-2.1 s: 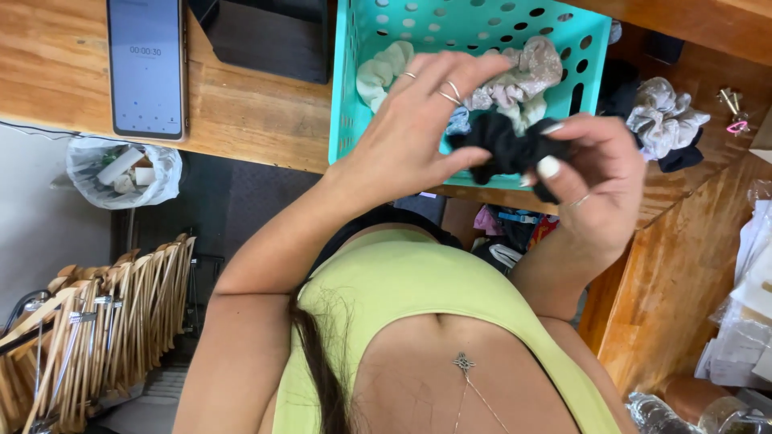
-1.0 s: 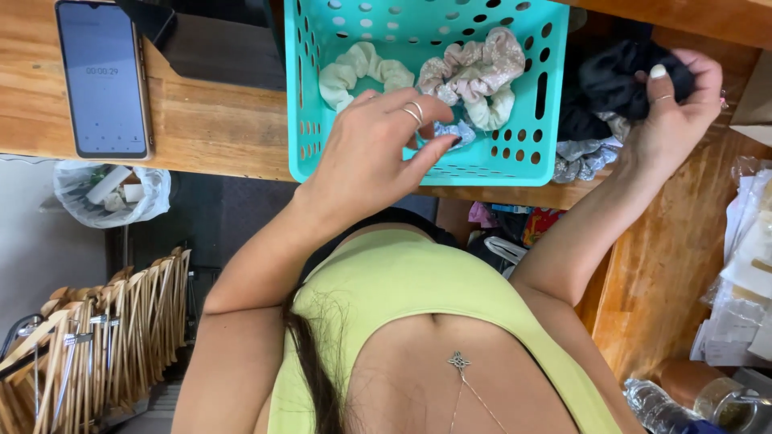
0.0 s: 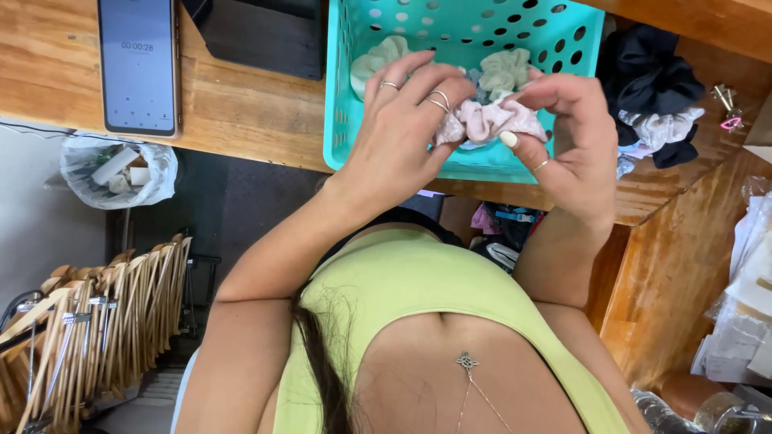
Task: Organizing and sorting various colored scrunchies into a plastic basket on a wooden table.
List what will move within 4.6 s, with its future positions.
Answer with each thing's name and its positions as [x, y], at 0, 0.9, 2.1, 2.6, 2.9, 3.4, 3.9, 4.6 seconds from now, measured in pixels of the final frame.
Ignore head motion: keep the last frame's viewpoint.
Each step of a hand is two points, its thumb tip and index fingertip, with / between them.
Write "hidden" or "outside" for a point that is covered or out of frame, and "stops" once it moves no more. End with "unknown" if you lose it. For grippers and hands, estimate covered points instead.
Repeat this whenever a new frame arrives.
pale pink patterned scrunchie: [489, 122] hidden [675, 169] stops
cream satin scrunchie: [504, 72] [504, 72] [486, 113] [496, 111] [488, 123] [641, 122] [689, 119] [696, 128]
light blue scrunchie: [475, 124] [475, 124] [475, 124] [475, 124] [475, 124] [475, 124] [475, 124] [462, 105]
left hand: [450, 137]/[468, 92] [461, 127]/[467, 97] [461, 131]/[455, 81] [406, 91]/[392, 89] [437, 111]/[436, 77] [504, 176]/[511, 119] [457, 117]/[468, 100] [420, 108]/[429, 92]

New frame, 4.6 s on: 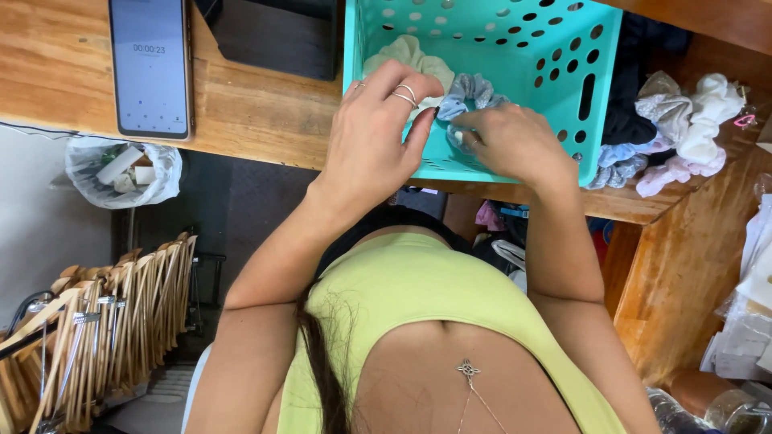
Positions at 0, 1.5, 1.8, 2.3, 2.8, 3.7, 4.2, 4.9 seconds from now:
light blue scrunchie: [470, 106] [661, 88] [670, 86] stops
off-white scrunchie: [408, 68] [408, 68] [419, 83] [427, 79] [490, 116] [517, 118] [702, 104] [716, 118]
left hand: [427, 109]/[436, 93] [430, 130]/[435, 118] [395, 122]/[414, 117] [400, 124]/[403, 121] [466, 102]/[465, 79] [477, 98]/[479, 60] [469, 126]/[480, 113] [490, 197]/[497, 187]
right hand: [467, 132]/[453, 124] [699, 108]/[720, 91] [720, 95]/[748, 84] [574, 101]/[583, 89] [532, 119]/[536, 102] [586, 129]/[594, 92] [698, 151]/outside [693, 150]/[743, 87]

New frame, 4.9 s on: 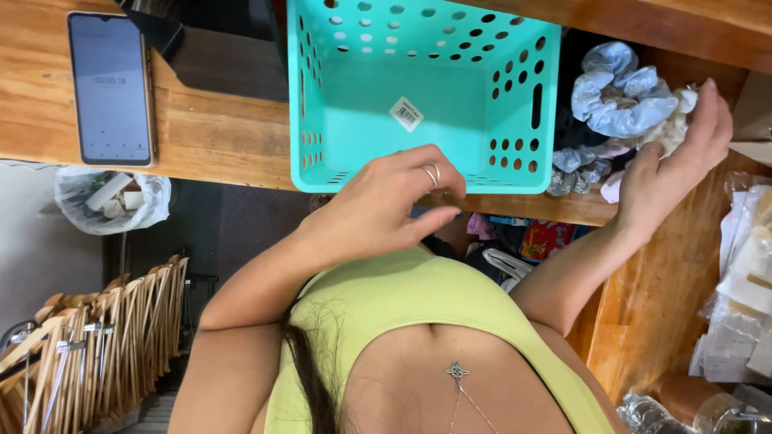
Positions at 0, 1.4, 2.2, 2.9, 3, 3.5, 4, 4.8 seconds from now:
light blue scrunchie: [621, 94] [409, 121] [338, 88] stops
beige sparkly scrunchie: hidden [612, 109] [533, 117] [463, 140] [466, 131] [410, 66] stops
black fabric scrunchie: hidden hidden hidden [563, 108] [564, 117] [622, 99] [473, 146] [404, 139]
left hand: [453, 208]/[459, 198] [369, 126]/[412, 105] [476, 157]/[486, 94] [435, 131]/[477, 121] [428, 132]/[476, 118] [396, 140]/[385, 104] [435, 138]/[440, 122] [388, 128]/[400, 85]
right hand: [661, 152]/[700, 89] [619, 124]/[638, 98] [567, 145]/[584, 134] [559, 117]/[584, 110] [556, 126]/[571, 118] [654, 133]/[661, 140] [513, 133]/[530, 124] [589, 153]/[580, 128]

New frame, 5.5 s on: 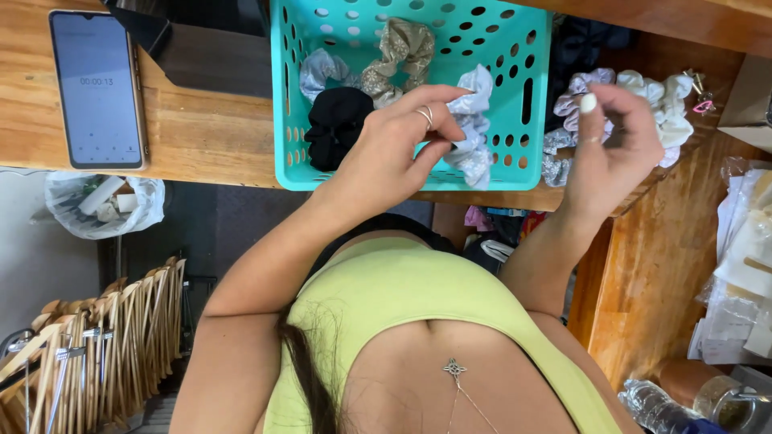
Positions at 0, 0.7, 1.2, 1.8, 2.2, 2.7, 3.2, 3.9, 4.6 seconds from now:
pale blue shimmery scrunchie: [472, 127] [386, 107] stops
thin black scrunchie: hidden [632, 92] [485, 145] [463, 106] [455, 94] [455, 94] [455, 94] hidden hidden
blush pink scrunchie: [581, 96] [581, 96] [581, 96] [581, 98] [640, 85] [550, 86] [513, 66] [475, 79] [475, 79]
black silky scrunchie: hidden hidden hidden hidden [578, 121] [494, 126] [473, 152] [483, 151] [462, 134]
left hand: [443, 140]/[451, 141] [449, 131]/[461, 79] [435, 136]/[455, 103] [446, 166]/[453, 122] [463, 143]/[475, 91] [466, 159]/[478, 95] [460, 150]/[467, 130] [414, 121]/[426, 78] [446, 154]/[448, 101]
right hand: [576, 107]/[576, 94] [615, 117]/[624, 115] [549, 118]/[555, 122] [566, 125]/[595, 109] [618, 117]/[645, 105] [559, 130]/[585, 87] [538, 100]/[529, 88] [551, 161]/[554, 103] [586, 96]/[588, 94]

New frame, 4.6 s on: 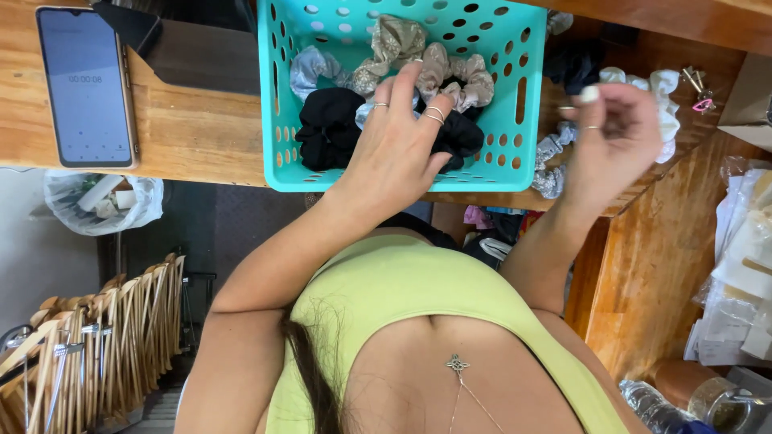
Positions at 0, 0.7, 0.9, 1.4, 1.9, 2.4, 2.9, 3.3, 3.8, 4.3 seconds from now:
cream satin scrunchie: [620, 82] [577, 115] [506, 127] [463, 78] [450, 71] stops
off-white scrunchie: [663, 108] [663, 108] [663, 108] [663, 108] [656, 99] [418, 142] [401, 136] [393, 148] stops
silver glitter scrunchie: [551, 162] [551, 162] [551, 162] [551, 162] [551, 162] [551, 162] [551, 162] [553, 147] [476, 152] [430, 116]
left hand: [442, 155]/[444, 102] [485, 162]/[482, 68] [453, 129]/[452, 76] [460, 159]/[456, 83] [442, 133]/[436, 64] [409, 135]/[407, 69] [402, 145]/[383, 104] [419, 143]/[411, 93] [444, 157]/[410, 133] [374, 95]/[390, 97]
right hand: [583, 96]/[585, 94] [583, 146]/[603, 126] [545, 129]/[576, 102] [530, 91]/[535, 69] [670, 109]/[672, 99] [518, 127]/[530, 111] [574, 105]/[578, 101] [556, 158]/[559, 148] [543, 164]/[571, 141] [502, 113]/[516, 99]

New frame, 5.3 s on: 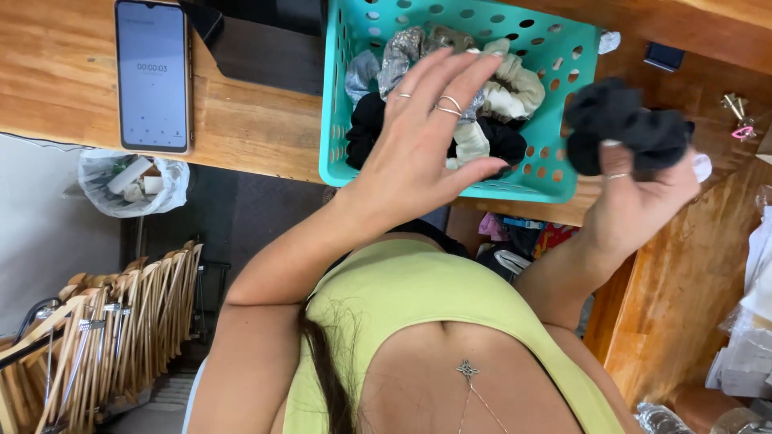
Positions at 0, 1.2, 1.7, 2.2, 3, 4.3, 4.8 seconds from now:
black satin scrunchie: [625, 128] [527, 147] [516, 158] stops
cream satin scrunchie: [511, 82] [511, 82] [511, 82] [511, 82] [511, 82] [534, 155] [522, 77]
pink floral satin scrunchie: hidden [620, 130] [665, 121] [565, 157] [573, 61] stops
left hand: [502, 162]/[491, 65] [489, 160]/[510, 151] [547, 182]/[534, 83] [455, 150]/[482, 81] [482, 174]/[486, 107] [497, 173]/[503, 87] [467, 119]/[494, 79]
right hand: [615, 137]/[637, 125] [605, 147]/[632, 133] [672, 163]/[687, 149] [650, 162]/[669, 157] [631, 91]/[641, 58] [577, 164]/[587, 142] [558, 105]/[561, 76]

